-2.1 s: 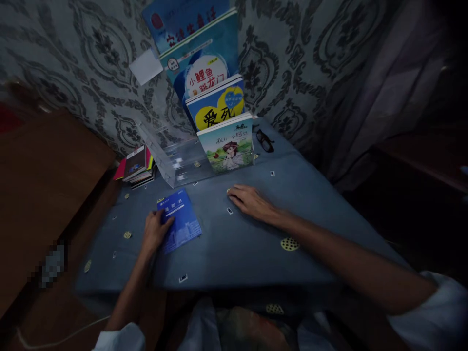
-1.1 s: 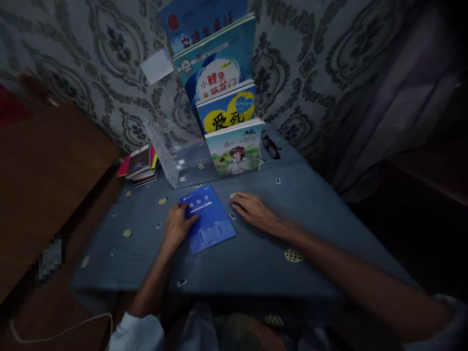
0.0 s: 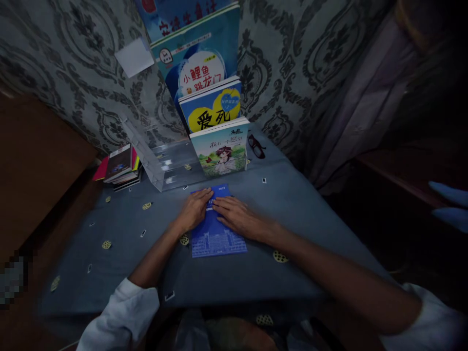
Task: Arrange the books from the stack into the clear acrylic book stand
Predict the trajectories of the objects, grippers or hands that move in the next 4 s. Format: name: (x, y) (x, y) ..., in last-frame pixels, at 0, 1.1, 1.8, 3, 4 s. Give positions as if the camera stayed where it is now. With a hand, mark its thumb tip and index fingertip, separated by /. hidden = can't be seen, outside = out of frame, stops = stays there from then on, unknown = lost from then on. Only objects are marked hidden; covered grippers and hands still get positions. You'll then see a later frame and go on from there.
left hand: (205, 202)/(215, 193) (203, 203)/(202, 193) (228, 214)/(237, 202) (197, 215)/(202, 200) (248, 280)/(259, 252)
right hand: (216, 217)/(209, 210) (218, 215)/(215, 194) (224, 194)/(216, 187) (222, 207)/(216, 193) (223, 206)/(216, 193)

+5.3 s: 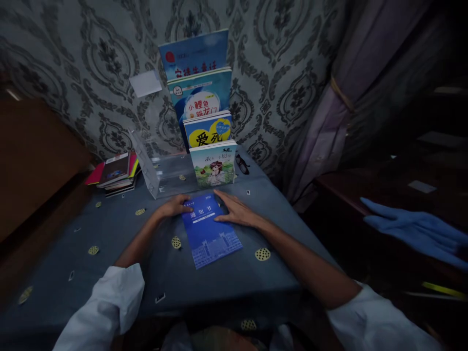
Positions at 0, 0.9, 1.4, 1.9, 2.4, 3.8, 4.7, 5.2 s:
blue booklet with white lettering: (209, 227) (207, 230) (207, 230) (207, 233) (207, 232) (215, 229) (214, 162) (216, 166)
left hand: (198, 209)/(189, 207) (217, 270)/(222, 253) (226, 245)/(230, 225) (222, 231)/(215, 203) (193, 244)/(189, 214) (187, 242)/(193, 228) (193, 164)/(196, 164) (197, 169)/(199, 169)
right hand: (213, 220)/(211, 190) (220, 193)/(215, 198) (218, 200)/(214, 207) (215, 219)/(208, 210) (214, 222)/(208, 217) (238, 239)/(232, 242) (231, 160)/(231, 167) (232, 163)/(233, 169)

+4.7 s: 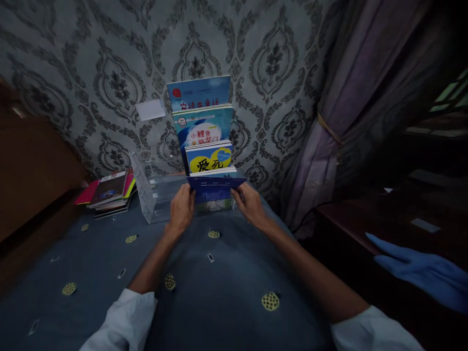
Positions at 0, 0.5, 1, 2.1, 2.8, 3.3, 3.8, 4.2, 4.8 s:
left hand: (193, 190)/(196, 189) (196, 194)/(198, 194) (195, 197)/(191, 192) (195, 198)/(192, 193) (194, 202)/(193, 196) (190, 208)/(190, 197) (139, 219)/(143, 212) (109, 203)/(113, 191) (108, 204)/(113, 198)
right hand: (232, 188)/(232, 194) (233, 191)/(233, 196) (233, 193)/(231, 187) (234, 193)/(227, 186) (234, 196)/(228, 187) (233, 204)/(229, 192) (227, 221)/(224, 213) (225, 223)/(220, 222) (225, 223)/(220, 221)

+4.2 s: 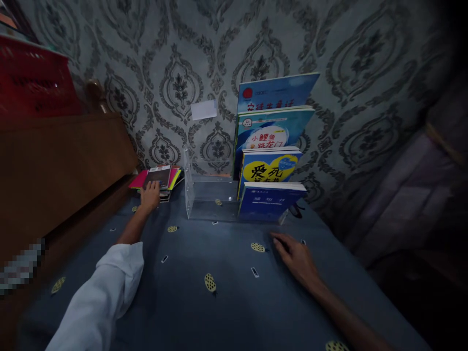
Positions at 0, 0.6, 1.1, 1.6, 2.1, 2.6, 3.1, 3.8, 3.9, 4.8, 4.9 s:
dark paperback with cartoon cover: (156, 178) (156, 179) (156, 183) (154, 196) (159, 228) (158, 232) (161, 243) (174, 262) (182, 266) (258, 280) (259, 281)
left hand: (156, 192)/(160, 182) (155, 192)/(158, 188) (153, 193)/(158, 183) (150, 212)/(156, 199) (160, 214)/(160, 206) (162, 213)/(162, 208) (165, 222)/(166, 215) (180, 234)/(180, 226) (188, 237)/(188, 228) (244, 243)/(249, 234) (244, 245)/(248, 234)
right hand: (274, 239)/(266, 236) (274, 239)/(266, 235) (274, 239)/(264, 236) (274, 239)/(264, 238) (272, 240)/(265, 237) (271, 240)/(263, 238) (273, 241)/(263, 236) (270, 242)/(260, 236) (269, 242)/(260, 236) (255, 254)/(244, 241) (257, 254)/(246, 239)

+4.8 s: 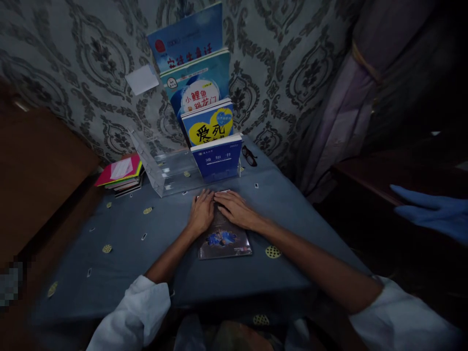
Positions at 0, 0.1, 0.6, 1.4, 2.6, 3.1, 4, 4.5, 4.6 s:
left hand: (210, 202)/(215, 193) (210, 204)/(214, 193) (209, 207)/(208, 195) (216, 208)/(219, 195) (235, 260)/(249, 244) (235, 260)/(245, 244) (236, 263)/(238, 233) (222, 225)/(223, 207) (217, 214)/(217, 199)
right hand: (218, 207)/(209, 200) (220, 207)/(210, 198) (229, 200)/(218, 195) (231, 191)/(221, 187) (230, 212)/(219, 205) (243, 233)/(228, 221) (245, 256)/(235, 234) (246, 260)/(234, 238) (247, 261)/(234, 237)

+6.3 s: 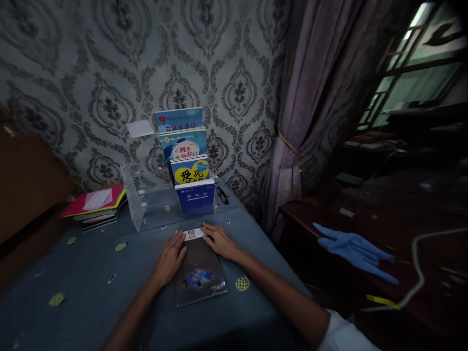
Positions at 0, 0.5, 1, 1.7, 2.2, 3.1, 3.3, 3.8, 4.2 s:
dark paperback with cartoon cover: (199, 265) (199, 265) (199, 265) (199, 265) (196, 264) (202, 309) (198, 300) (196, 239) (190, 245)
left hand: (184, 247)/(187, 235) (181, 300)/(183, 270) (183, 303)/(182, 272) (184, 303)/(183, 272) (185, 302)/(183, 272) outside/(184, 327) outside/(178, 310) (166, 245)/(180, 242) (167, 237)/(172, 237)
right hand: (204, 238)/(198, 229) (203, 237)/(197, 230) (210, 272)/(202, 257) (216, 300)/(207, 275) (216, 300)/(207, 274) outside/(216, 335) (228, 344)/(216, 311) (211, 243)/(207, 242) (196, 234)/(207, 249)

